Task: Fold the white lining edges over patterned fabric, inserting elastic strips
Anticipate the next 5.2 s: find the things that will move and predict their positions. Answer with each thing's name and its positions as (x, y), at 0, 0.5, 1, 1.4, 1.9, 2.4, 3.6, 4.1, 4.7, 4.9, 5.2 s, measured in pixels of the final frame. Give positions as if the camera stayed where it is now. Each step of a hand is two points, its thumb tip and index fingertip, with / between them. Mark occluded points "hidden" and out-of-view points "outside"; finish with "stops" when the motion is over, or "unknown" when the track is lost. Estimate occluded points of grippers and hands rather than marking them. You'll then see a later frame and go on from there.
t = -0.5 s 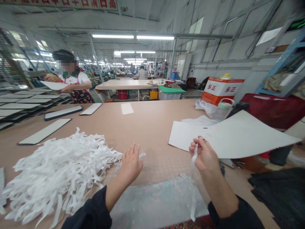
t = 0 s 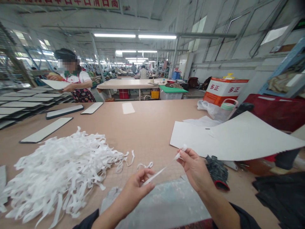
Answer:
white elastic strip: (162, 170) (151, 180) (148, 192) (142, 195) (144, 197) (144, 194) (147, 190) (148, 189) stops
left hand: (157, 185)/(155, 177) (125, 197)/(120, 208) (140, 192)/(143, 185) (128, 181)/(126, 187) (113, 196)/(110, 202) (110, 200)/(110, 205) (118, 211)/(130, 196) (139, 201)/(146, 193) (158, 197)/(164, 190) (160, 196)/(168, 187) (160, 195)/(169, 187)
right hand: (181, 151)/(181, 151) (180, 162)/(180, 162) (150, 190)/(152, 198) (152, 211)/(151, 215) (174, 191)/(173, 195) (172, 189)/(170, 189) (172, 186)/(171, 190) (172, 185)/(171, 188) (190, 181)/(187, 180) stops

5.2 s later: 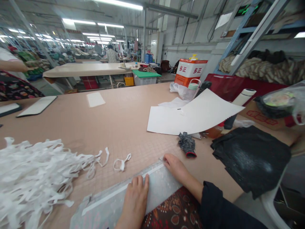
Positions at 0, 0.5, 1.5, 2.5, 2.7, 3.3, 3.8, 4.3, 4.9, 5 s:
white elastic strip: (127, 186) (141, 178) (133, 185) (133, 181) stops
brown patterned fabric with white lining: (150, 201) (150, 201) (150, 201) (149, 195) (151, 195) (152, 196) (153, 196) (148, 196) (145, 198) (144, 198)
left hand: (140, 188)/(148, 175) (131, 195)/(139, 182) outside/(96, 212) (164, 163)/(164, 165) (163, 164)/(165, 163) (163, 167)/(166, 161) (163, 167)/(165, 161) (158, 164)/(160, 164) (150, 170)/(152, 173) (149, 172)/(151, 175)
right hand: (167, 163)/(164, 162) (157, 180)/(150, 175) (171, 167)/(167, 166) (169, 161)/(165, 154) (169, 160)/(165, 157) (167, 158)/(166, 159) (165, 157)/(165, 156) (168, 162)/(161, 161) (166, 168)/(161, 168) (166, 169)/(161, 168)

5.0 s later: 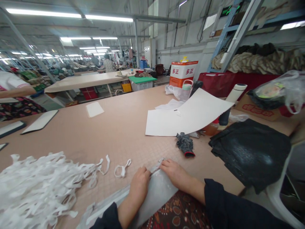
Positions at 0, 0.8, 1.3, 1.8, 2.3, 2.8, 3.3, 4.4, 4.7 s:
brown patterned fabric with white lining: (150, 205) (146, 207) (143, 208) (134, 221) outside (141, 217) (136, 214) (142, 210) outside
left hand: (149, 176)/(151, 179) (138, 189)/(141, 189) (133, 196)/(137, 193) (121, 209)/(126, 203) (110, 223)/(112, 217) (97, 228)/(99, 228) outside outside outside
right hand: (165, 172)/(160, 171) (165, 175)/(159, 170) (156, 183)/(153, 181) (138, 197)/(133, 194) (130, 205)/(125, 203) (109, 225)/(106, 226) (98, 226)/outside (115, 227)/(108, 228) (113, 210)/(111, 216)

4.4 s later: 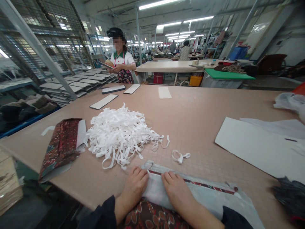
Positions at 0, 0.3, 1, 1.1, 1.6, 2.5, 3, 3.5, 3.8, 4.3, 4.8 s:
white elastic strip: (181, 156) (181, 156) (181, 156) (181, 156) (181, 156) (181, 156) (181, 156) (181, 156) (181, 156) (181, 156) (185, 162)
brown patterned fabric with white lining: (196, 201) (184, 208) (177, 203) (176, 202) (174, 201) (175, 200) (175, 200) (194, 197) (184, 203) (192, 215) hidden
left hand: (148, 179)/(150, 178) (146, 176)/(149, 176) (145, 169)/(144, 162) (144, 169)/(143, 163) (145, 174)/(149, 171) (146, 174)/(150, 169) (146, 174)/(150, 169) (148, 171)/(153, 169) (150, 170)/(153, 169) (163, 189)/(165, 191) (173, 206)/(176, 208)
right hand: (167, 186)/(162, 182) (170, 175)/(166, 176) (154, 168)/(148, 166) (153, 167)/(148, 168) (149, 165)/(146, 168) (150, 164)/(147, 165) (150, 163)/(147, 164) (164, 180)/(161, 177) (215, 192)/(209, 190) outside unknown

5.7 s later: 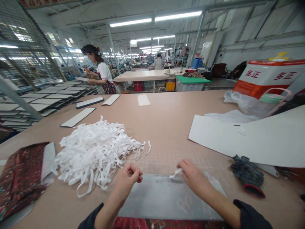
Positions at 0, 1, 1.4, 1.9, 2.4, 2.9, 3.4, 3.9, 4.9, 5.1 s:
white elastic strip: (175, 174) (163, 188) (161, 197) (159, 193) (167, 184) (170, 182) (170, 182) (169, 182) stops
left hand: (142, 170)/(139, 174) (141, 173)/(138, 177) (159, 193)/(158, 198) (153, 187)/(150, 194) (131, 178)/(127, 183) (132, 180)/(132, 185) (131, 181)/(131, 185) (131, 180)/(132, 182) (131, 191)/(140, 181) (135, 190)/(148, 179)
right hand: (183, 172)/(176, 171) (192, 202)/(185, 201) (164, 186)/(157, 180) (173, 190)/(166, 175) (202, 183)/(206, 192) (204, 181)/(205, 186) (203, 181)/(204, 185) stops

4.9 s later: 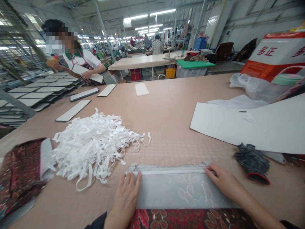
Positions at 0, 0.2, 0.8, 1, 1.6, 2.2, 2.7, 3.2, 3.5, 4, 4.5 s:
white elastic strip: (168, 172) (168, 171) (172, 169) (172, 169) (167, 168) (173, 170) (171, 170) (177, 168) (165, 167) (173, 169) (173, 169)
red patterned fabric with white lining: (173, 195) (173, 195) (173, 195) (173, 195) (173, 195) (173, 195) (173, 195) (173, 195) (183, 186) (187, 188) (189, 191)
left hand: (131, 184)/(140, 174) (135, 184)/(148, 172) (166, 179)/(172, 173) (168, 179)/(172, 174) (170, 178)/(178, 169) (163, 180)/(170, 172) (133, 183)/(142, 176) (143, 174)/(149, 168) (194, 173)/(197, 167) (212, 167)/(210, 167) (207, 170)/(212, 166)
right hand: (206, 169)/(208, 174) (207, 169)/(208, 174) (208, 168)/(208, 172) (213, 168)/(212, 170) (217, 168)/(215, 168) (196, 182)/(187, 173) (218, 176)/(207, 173) (222, 171)/(217, 171) (223, 172)/(221, 173) (219, 166)/(215, 157) (215, 163)/(215, 165)

